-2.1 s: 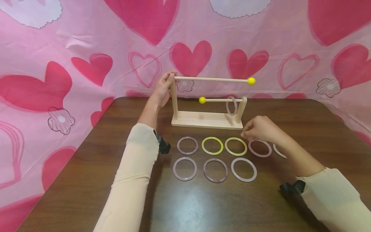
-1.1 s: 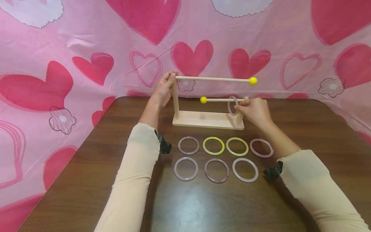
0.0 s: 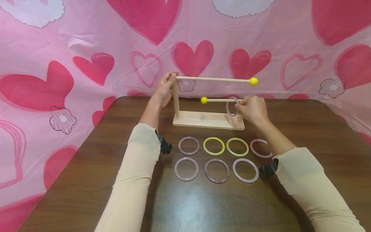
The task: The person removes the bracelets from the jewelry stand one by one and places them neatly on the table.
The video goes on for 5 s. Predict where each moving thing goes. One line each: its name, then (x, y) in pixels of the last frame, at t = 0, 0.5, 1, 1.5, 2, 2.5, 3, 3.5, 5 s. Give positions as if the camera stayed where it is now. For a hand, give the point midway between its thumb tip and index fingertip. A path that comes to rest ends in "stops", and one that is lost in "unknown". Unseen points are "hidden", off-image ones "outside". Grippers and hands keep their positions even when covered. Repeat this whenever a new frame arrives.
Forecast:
translucent pale pink bangle: (232, 107) (231, 106) (230, 105) (226, 105) (222, 104) (219, 105) (216, 104) (212, 104) (205, 107)
right hand: (238, 105) (238, 104) (237, 103) (233, 103) (229, 102) (225, 103) (222, 102) (218, 101) (215, 103)

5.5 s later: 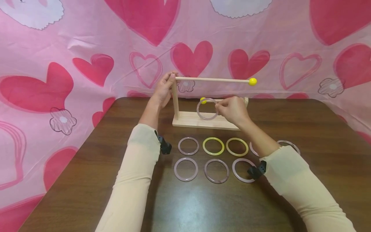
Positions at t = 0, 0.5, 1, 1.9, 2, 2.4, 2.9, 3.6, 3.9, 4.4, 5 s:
translucent pale pink bangle: (208, 109) (213, 112) (219, 115) (231, 128) (233, 129) (240, 133) (247, 138) (261, 150) (269, 159) (275, 168) (277, 172)
right hand: (217, 106) (223, 109) (228, 113) (243, 126) (245, 127) (251, 130) (258, 135) (272, 145) (279, 152) (283, 161) (282, 166)

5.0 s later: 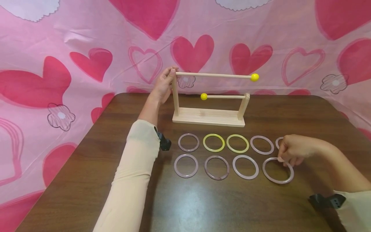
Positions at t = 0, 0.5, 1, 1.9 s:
right hand: (283, 164) (281, 162) (277, 121) (269, 101)

